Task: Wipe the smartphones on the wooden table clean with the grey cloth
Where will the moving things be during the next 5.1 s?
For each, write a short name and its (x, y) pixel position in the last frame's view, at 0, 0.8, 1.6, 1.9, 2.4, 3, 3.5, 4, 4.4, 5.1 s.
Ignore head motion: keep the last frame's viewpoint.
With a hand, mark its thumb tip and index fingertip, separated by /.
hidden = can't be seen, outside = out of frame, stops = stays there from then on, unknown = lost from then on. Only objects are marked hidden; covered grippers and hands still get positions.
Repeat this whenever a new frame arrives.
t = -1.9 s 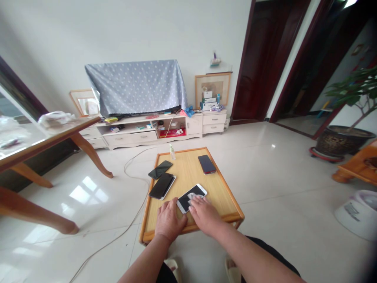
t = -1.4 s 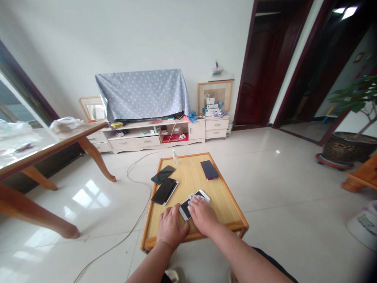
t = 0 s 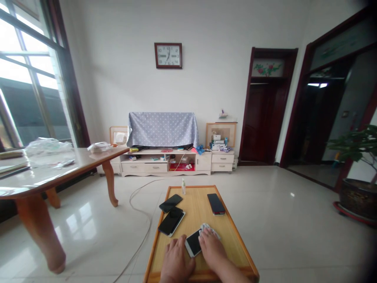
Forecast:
grey cloth: (207, 230) (194, 240) (191, 241) (191, 239) (191, 244) (194, 230) (203, 227) (203, 230) (201, 229) (198, 236)
left hand: (190, 261)/(187, 240) (190, 255)/(187, 237) stops
right hand: (199, 240)/(197, 236) (193, 251)/(190, 244) (192, 253)/(187, 245) (189, 249)/(184, 242) (189, 254)/(185, 248) (194, 240)/(191, 234) (198, 241)/(196, 234) (198, 241)/(196, 235) (193, 238)/(192, 234) (196, 247)/(194, 239)

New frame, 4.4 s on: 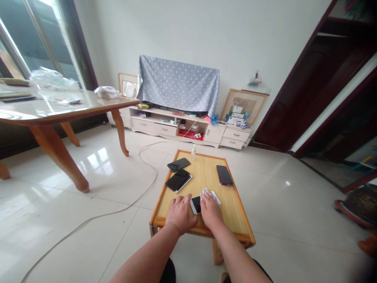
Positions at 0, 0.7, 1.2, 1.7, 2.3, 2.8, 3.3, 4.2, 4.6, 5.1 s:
white smartphone: (203, 204) (205, 201) (205, 202) (206, 202) (205, 202) (209, 199) (206, 201) (207, 202) (203, 203) (206, 200)
grey cloth: (209, 194) (204, 199) (215, 198) (207, 201) (219, 198) (204, 192) (206, 204) (203, 197) (207, 201) (214, 195)
right hand: (200, 200)/(198, 195) (202, 208)/(200, 200) (208, 209)/(207, 203) (204, 212)/(200, 206) (215, 205)/(214, 200) (195, 200)/(193, 196) (198, 215)/(193, 209) (199, 205)/(195, 200) (211, 196)/(210, 192) (205, 205)/(205, 196)

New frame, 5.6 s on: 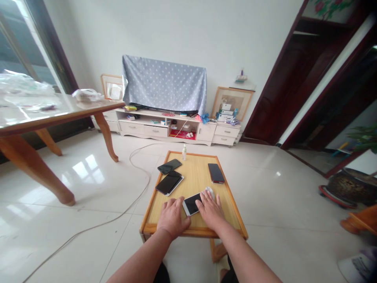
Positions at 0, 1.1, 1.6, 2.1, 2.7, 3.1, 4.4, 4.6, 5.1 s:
white smartphone: (197, 203) (198, 203) (199, 202) (202, 202) (201, 196) (200, 196) (205, 195) (206, 193) (207, 196)
grey cloth: (207, 193) (200, 205) (214, 194) (213, 200) (210, 198) (212, 194) (210, 192) (205, 195) (225, 185)
left hand: (188, 217)/(185, 200) (187, 218)/(185, 200) (191, 216)/(190, 201) (194, 214)/(193, 202) (192, 209)/(191, 200) (194, 206)/(194, 196) (203, 204)/(203, 197) (203, 203)/(204, 198) (205, 201)/(204, 199)
right hand: (195, 203)/(198, 194) (192, 217)/(191, 205) (207, 200)/(207, 192) (217, 192)/(212, 192) (211, 188)/(208, 187) (211, 185)/(208, 185) (209, 188)/(215, 182) (203, 194)/(211, 185) (229, 182)/(224, 180)

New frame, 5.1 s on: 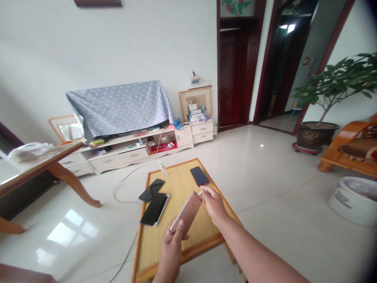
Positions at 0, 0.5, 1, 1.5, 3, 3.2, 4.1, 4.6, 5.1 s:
white smartphone: (186, 214) (189, 213) (189, 217) (191, 219) (188, 219) (192, 217) (186, 223) (184, 222) (181, 225)
grey cloth: (201, 193) (200, 195) (204, 200) (199, 209) (182, 221) (183, 226) (183, 226) (179, 223) (187, 210)
left hand: (183, 222)/(185, 218) (184, 221)/(173, 210) (189, 229)/(179, 214) (190, 232)/(182, 216) (183, 223)/(181, 219) (185, 228)/(178, 215) (176, 240)/(168, 219) (175, 242)/(166, 220) (175, 241)/(165, 221)
right hand: (202, 189)/(200, 187) (196, 197)/(197, 201) (203, 195)/(202, 198) (201, 207)/(197, 207) (188, 217)/(184, 214) (185, 223)/(181, 227) (177, 239)/(176, 230) (174, 234)/(172, 226) (178, 220)/(176, 216)

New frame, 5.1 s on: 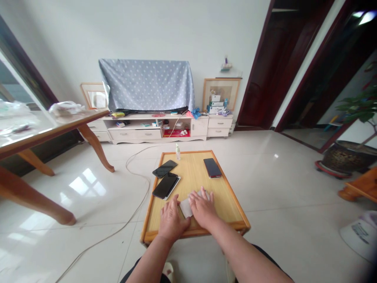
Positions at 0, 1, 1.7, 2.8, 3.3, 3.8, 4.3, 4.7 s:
grey cloth: (201, 193) (202, 198) (207, 204) (213, 201) (211, 196) (207, 193) stops
left hand: (185, 216)/(178, 197) (186, 220)/(183, 203) (187, 219)/(185, 203) (189, 217)/(187, 204) (189, 217)/(187, 204) (189, 217)/(187, 204) (189, 218)/(186, 204) (188, 219)/(184, 202)
right hand: (192, 199)/(189, 195) (197, 206)/(195, 200) (205, 209)/(203, 202) (211, 206)/(208, 200) (209, 203)/(207, 195) (207, 199)/(205, 191) (204, 201)/(203, 193) (201, 199)/(200, 193)

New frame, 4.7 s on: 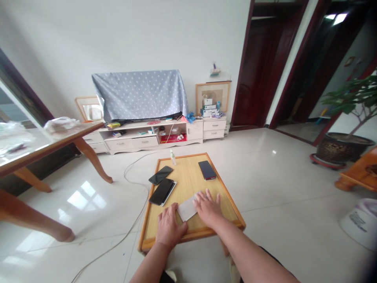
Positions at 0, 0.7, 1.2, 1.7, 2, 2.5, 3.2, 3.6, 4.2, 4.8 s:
grey cloth: (198, 197) (184, 207) (191, 204) (195, 201) (193, 200) (189, 205) (191, 204) (191, 197) (189, 197) (184, 214)
right hand: (194, 202)/(194, 197) (183, 210)/(180, 205) (194, 205)/(193, 201) (201, 196)/(200, 193) (188, 211)/(189, 201) (185, 213)/(187, 204) (190, 206)/(189, 199) (189, 203)/(191, 195) (186, 205)/(188, 197) (188, 218)/(186, 208)

